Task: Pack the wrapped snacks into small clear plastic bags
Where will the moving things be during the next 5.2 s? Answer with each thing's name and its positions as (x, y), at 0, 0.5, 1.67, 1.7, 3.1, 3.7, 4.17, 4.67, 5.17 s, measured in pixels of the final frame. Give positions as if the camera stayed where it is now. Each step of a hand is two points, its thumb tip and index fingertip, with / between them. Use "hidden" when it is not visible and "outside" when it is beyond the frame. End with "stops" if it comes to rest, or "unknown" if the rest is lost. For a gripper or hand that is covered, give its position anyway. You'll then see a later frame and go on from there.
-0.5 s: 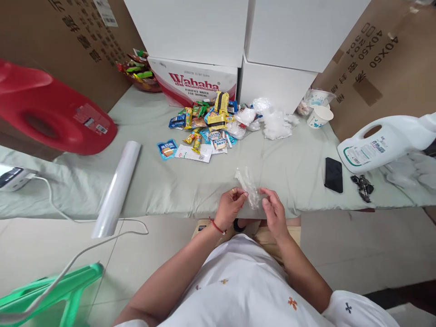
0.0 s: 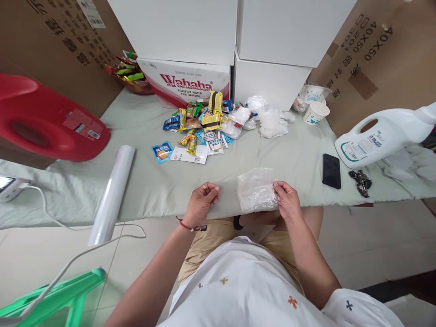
clear plastic film sheet: (257, 190) (244, 185) (237, 199) (237, 199) (235, 190) (221, 182) (240, 192) (231, 187) (235, 186)
left hand: (222, 186)/(218, 191) (263, 206)/(257, 201) (206, 193)/(201, 193) (204, 194)/(198, 194) (196, 167)/(196, 173) (201, 183)/(200, 177) (206, 223)/(217, 211) (217, 187)/(207, 172) (213, 186)/(214, 170)
right hand: (273, 183)/(274, 186) (263, 190)/(262, 191) (264, 202)/(265, 204) (267, 201)/(267, 202) (270, 178)/(273, 182) (241, 177)/(241, 183) (242, 161)/(248, 163) (243, 175)/(236, 173) (245, 211)/(237, 197)

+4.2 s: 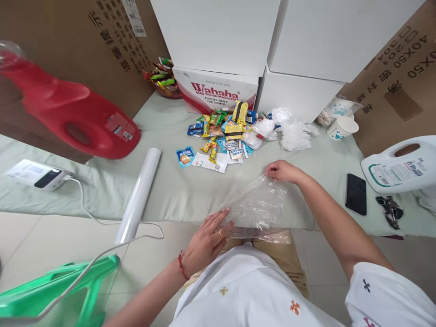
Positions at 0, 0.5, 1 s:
clear plastic film sheet: (259, 207) (252, 202) (254, 198)
left hand: (223, 234)/(234, 223) (236, 199)/(228, 182) (231, 196)/(233, 180)
right hand: (263, 174)/(268, 177) (267, 193)/(259, 189) (262, 227)/(255, 210)

